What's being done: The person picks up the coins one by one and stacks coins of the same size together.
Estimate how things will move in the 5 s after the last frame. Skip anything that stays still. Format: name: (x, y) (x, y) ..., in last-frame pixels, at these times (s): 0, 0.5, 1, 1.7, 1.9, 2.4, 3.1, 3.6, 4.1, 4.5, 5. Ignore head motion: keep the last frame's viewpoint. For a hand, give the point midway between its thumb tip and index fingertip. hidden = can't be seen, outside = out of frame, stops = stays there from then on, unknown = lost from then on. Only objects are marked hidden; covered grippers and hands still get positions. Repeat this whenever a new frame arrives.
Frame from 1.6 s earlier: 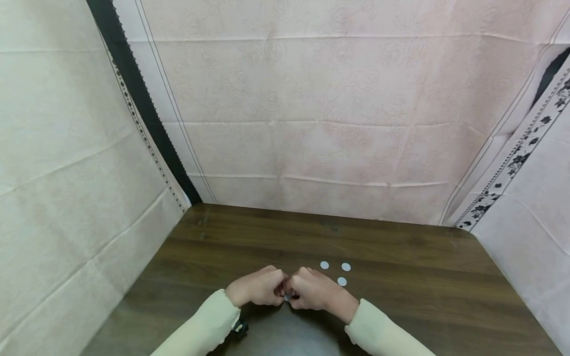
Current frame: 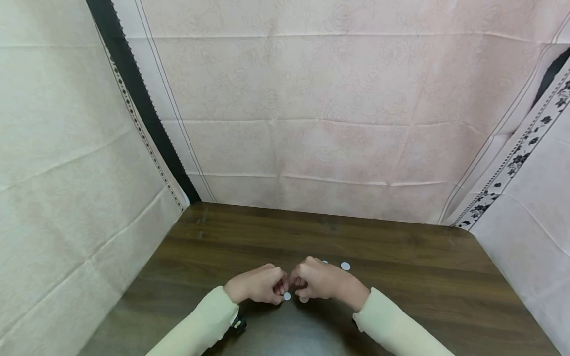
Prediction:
silver coin: hidden (317, 280) (318, 279) (317, 279) (316, 279) (317, 283) (312, 300) (305, 310) (298, 316) stops
left hand: (280, 296) (280, 296) (281, 297) (281, 296) (280, 297) (281, 297) (281, 297) (280, 296) (281, 296) (278, 296) (274, 306)
right hand: (292, 290) (313, 275) (318, 281) (317, 282) (317, 282) (319, 286) (317, 302) (310, 312) (304, 318) stops

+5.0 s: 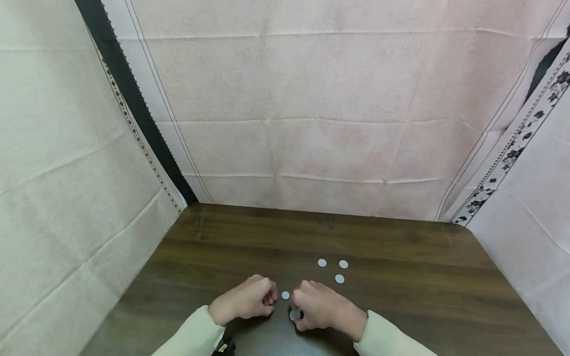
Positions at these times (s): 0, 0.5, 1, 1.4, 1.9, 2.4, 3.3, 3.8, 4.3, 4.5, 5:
left hand: (272, 306) (282, 316) (284, 317) stops
right hand: (299, 318) (300, 318) (298, 319) (295, 317) (297, 314) (310, 292) (319, 257) (320, 262) (320, 264) (320, 264) (325, 265)

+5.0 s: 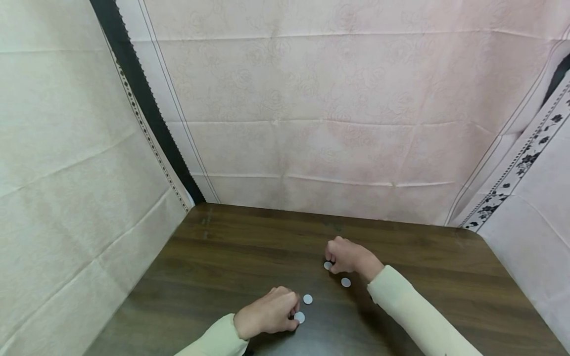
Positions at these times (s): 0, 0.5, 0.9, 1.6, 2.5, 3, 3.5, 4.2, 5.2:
silver coin: (328, 266) (326, 265) (326, 266) (329, 269) (324, 288) (319, 297) (316, 306) (307, 315) (301, 319)
right hand: (332, 268) (330, 264) (329, 269) (329, 273) (326, 291) (319, 300) (315, 308) (308, 318) (303, 323)

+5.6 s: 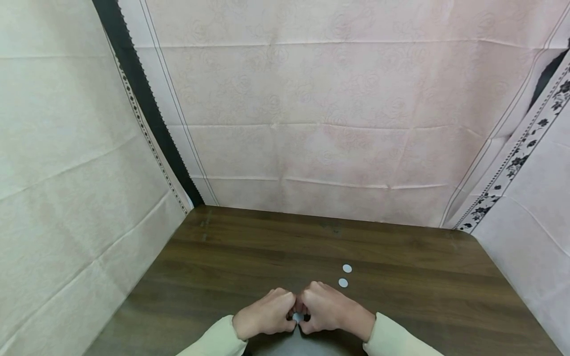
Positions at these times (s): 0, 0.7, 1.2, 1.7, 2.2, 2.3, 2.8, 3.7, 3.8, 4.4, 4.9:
right hand: (300, 321) (299, 321) (299, 321) (300, 322) (299, 321) (300, 318) (317, 296) (348, 285) stops

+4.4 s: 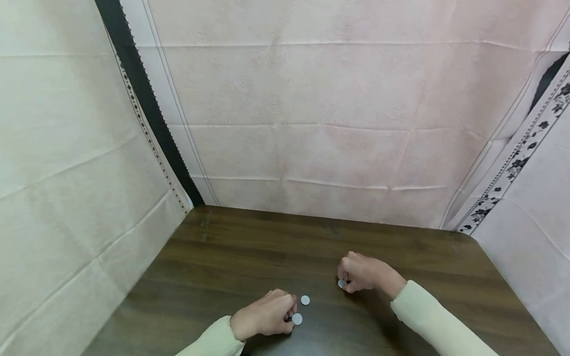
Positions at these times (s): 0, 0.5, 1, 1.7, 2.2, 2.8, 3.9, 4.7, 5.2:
silver coin: (342, 283) (342, 282) (341, 283) (337, 293) (333, 301) (327, 313) (323, 321) stops
left hand: (290, 320) (289, 320) (290, 320) (290, 320) (290, 320) (290, 320) (291, 319) (304, 316) (311, 319)
right hand: (345, 287) (346, 283) (345, 286) (341, 294) (336, 304) (332, 314) (323, 324) (322, 322) (327, 322)

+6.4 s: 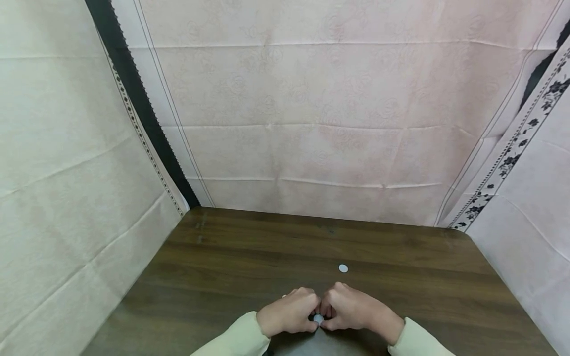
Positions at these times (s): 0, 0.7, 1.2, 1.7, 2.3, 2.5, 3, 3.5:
right hand: (321, 324) (337, 300) (345, 276) (345, 271) stops

